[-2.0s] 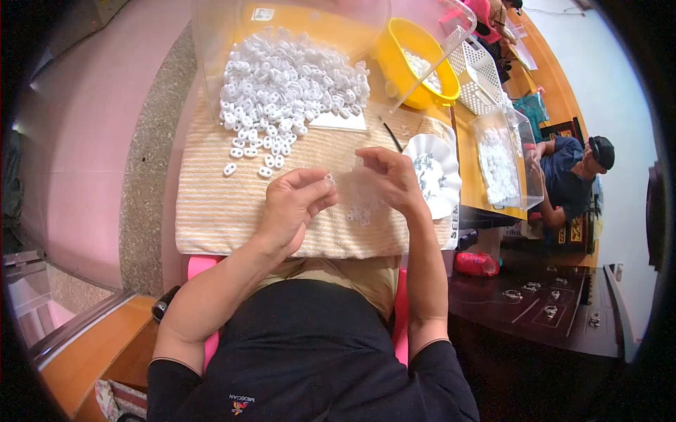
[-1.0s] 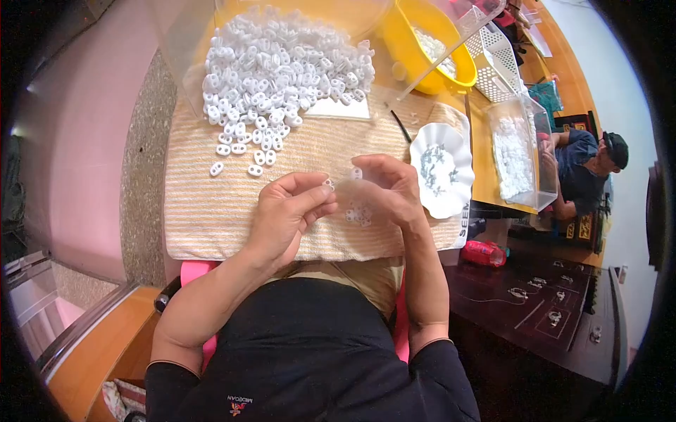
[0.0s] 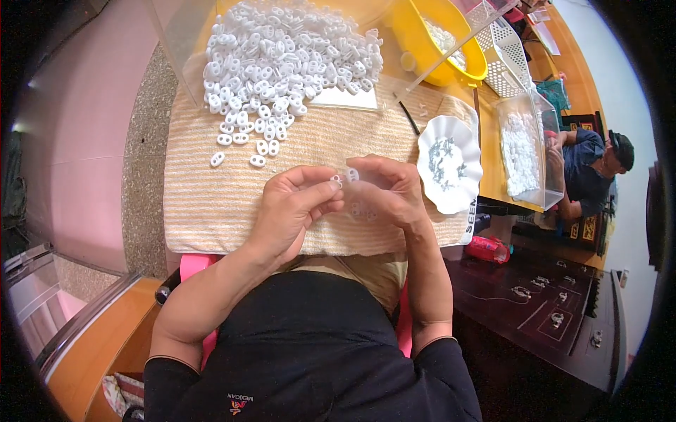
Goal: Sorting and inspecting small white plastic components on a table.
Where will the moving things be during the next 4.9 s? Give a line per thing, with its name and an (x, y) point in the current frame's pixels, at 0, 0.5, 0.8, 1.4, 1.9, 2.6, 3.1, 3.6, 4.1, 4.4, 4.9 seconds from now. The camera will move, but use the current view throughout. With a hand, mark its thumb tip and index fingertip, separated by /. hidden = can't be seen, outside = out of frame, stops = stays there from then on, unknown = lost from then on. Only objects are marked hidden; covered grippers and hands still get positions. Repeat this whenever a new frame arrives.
small white plastic insert: (337, 179) (338, 181) (339, 183) (341, 184) (342, 184) (346, 184) (348, 187) (351, 198) hidden hidden hidden
white oval two-hole plastic shell: (352, 175) (349, 178) (348, 180) (349, 183) (349, 184) (353, 184) (355, 187) (356, 199) (359, 198) (428, 141) hidden
left hand: (333, 183)/(336, 177) (334, 184)/(336, 178) (336, 185)/(338, 179) (339, 187)/(340, 181) (338, 187)/(339, 182) (339, 187)/(341, 180) (345, 191)/(338, 190) (349, 201)/(341, 203) (348, 201)/(343, 202) (345, 189)/(344, 191) (368, 233)/(370, 219)
right hand: (356, 188)/(350, 166) (354, 191)/(346, 171) (352, 193)/(345, 173) (352, 194)/(344, 175) (352, 194)/(345, 174) (353, 194)/(348, 173) (355, 198)/(348, 180) (355, 211)/(350, 193) (354, 213)/(352, 195) (427, 149)/(430, 138) (480, 81)/(486, 74)

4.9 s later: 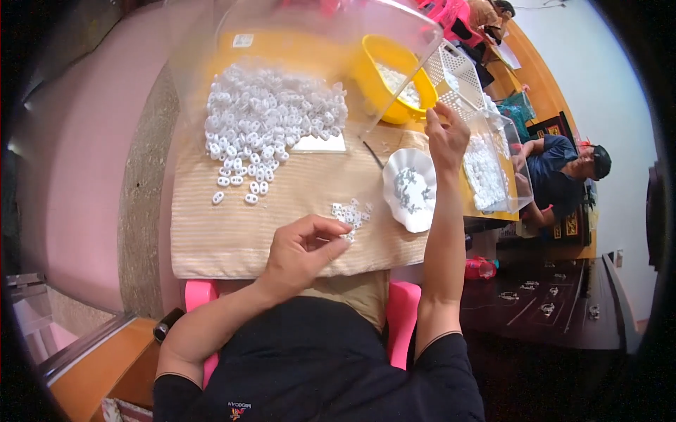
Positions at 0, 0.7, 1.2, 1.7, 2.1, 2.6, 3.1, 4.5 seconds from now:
small white plastic insert: hidden hidden hidden (330, 139) (356, 197) (332, 206) (328, 219) (327, 226)
left hand: (344, 247)/(344, 236) outside (333, 257)/(322, 208) (317, 222)/(315, 197) (318, 217)/(318, 205) (320, 218)/(321, 204) (326, 226)/(329, 219) (325, 228)/(331, 219)
right hand: (430, 110)/(436, 102) (341, 161)/(344, 144) (324, 151)/(330, 129) (333, 151)/(337, 138) (345, 200)/(346, 192) (344, 209)/(343, 203) (334, 221)/(331, 219) (332, 223)/(331, 221)

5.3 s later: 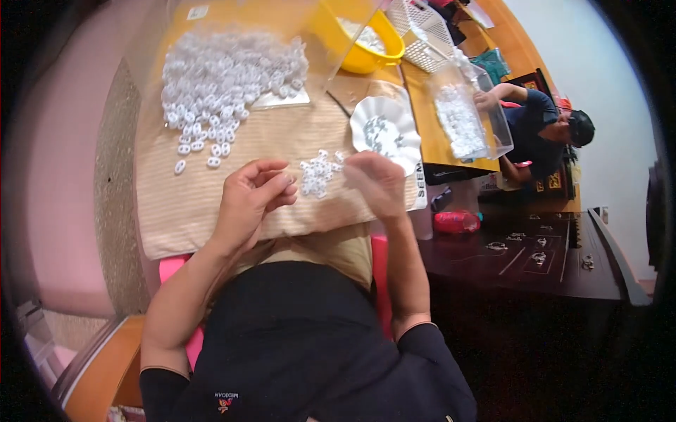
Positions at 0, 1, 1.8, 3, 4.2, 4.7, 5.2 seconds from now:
tiny metal spring: hidden hidden hidden hidden hidden (376, 129) (368, 141)
left hand: (285, 175)/(286, 169) (287, 183)/(290, 174) (288, 187)/(291, 178) (289, 188)/(291, 180) stops
right hand: (345, 172)/(345, 165) (382, 154)/(384, 148) (382, 136)/(381, 129) (383, 140)/(383, 138) (385, 133)/(383, 128) (383, 131)/(383, 126) (373, 146)/(370, 141)

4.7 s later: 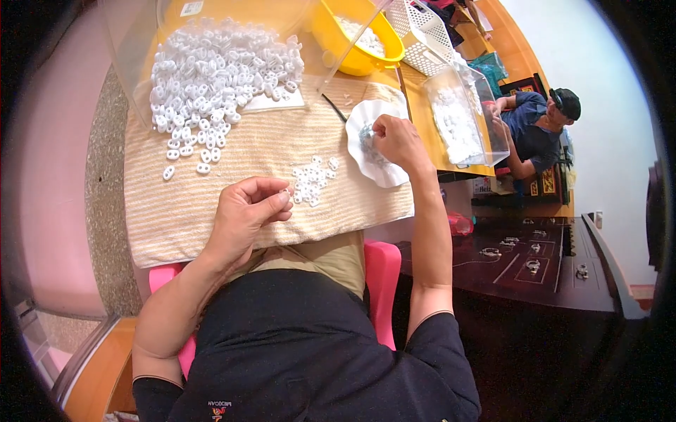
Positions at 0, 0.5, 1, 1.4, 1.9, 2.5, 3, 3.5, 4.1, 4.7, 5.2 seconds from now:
tiny metal spring: (373, 132) (365, 145) (298, 186) (294, 186) (293, 189) hidden hidden hidden hidden hidden hidden
right hand: (380, 134)/(380, 129) (370, 150)/(367, 145) (303, 190)/(302, 183) (299, 191)/(297, 185) (299, 194)/(297, 190) (299, 194)/(297, 193) (296, 194)/(295, 194) (298, 190)/(292, 189) (301, 190)/(297, 190) (299, 191)/(296, 191) (306, 182)/(304, 184)

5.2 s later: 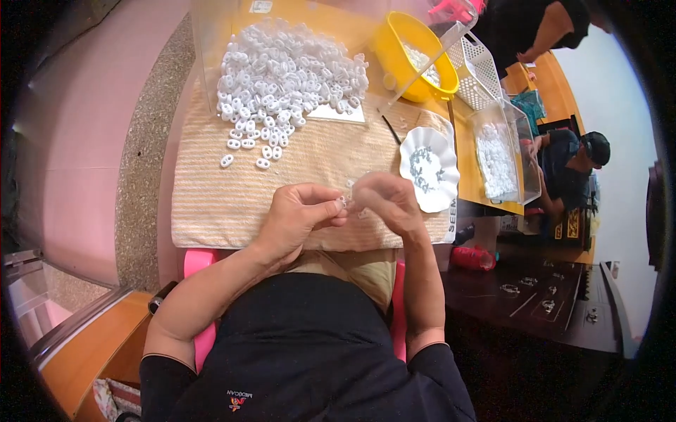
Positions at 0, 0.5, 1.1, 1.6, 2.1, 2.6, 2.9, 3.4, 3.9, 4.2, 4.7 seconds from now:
small white plastic insert: (344, 200) (340, 197) (339, 194) (337, 192) stops
white oval two-hole plastic shell: hidden (347, 106) (354, 125) (357, 138) (359, 150) (362, 164) (355, 176) (351, 185) stops
right hand: (360, 194)/(357, 195) (345, 112)/(349, 105) (346, 124)/(347, 117) (358, 148)/(355, 141) (354, 154)/(350, 149) (363, 174)/(359, 157) (355, 187)/(351, 166) (350, 194)/(349, 175) (350, 198)/(347, 180) stops

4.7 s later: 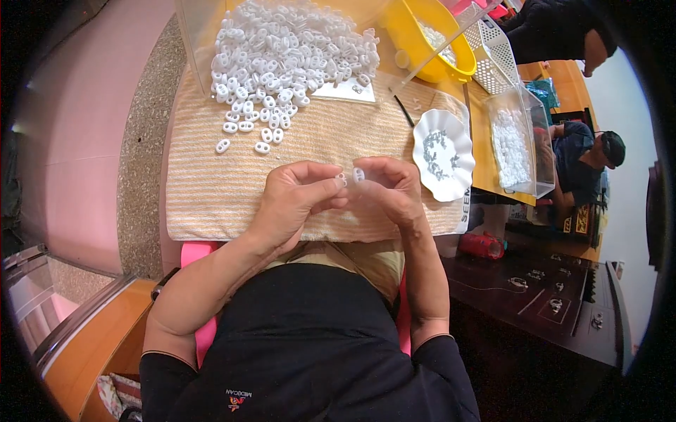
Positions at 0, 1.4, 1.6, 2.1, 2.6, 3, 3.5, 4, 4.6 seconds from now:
white oval two-hole plastic shell: (359, 175) (357, 174) (354, 175) (351, 178) (351, 179) (352, 180) (355, 182) (357, 186) (354, 194)
left hand: (338, 180)/(340, 173) (338, 180)/(339, 174) (337, 180)/(339, 175) (339, 181)/(340, 176) (340, 181)/(343, 176) (341, 183)/(342, 176) (342, 182)/(344, 175) (348, 186)/(343, 185) (349, 196)/(345, 197)
right hand: (361, 187)/(356, 167) (358, 183)/(353, 162) (356, 187)/(352, 166) (354, 188)/(349, 167) (352, 189)/(347, 168) (354, 190)/(348, 168) (356, 190)/(351, 175) (357, 196)/(351, 176) (353, 205)/(350, 189)

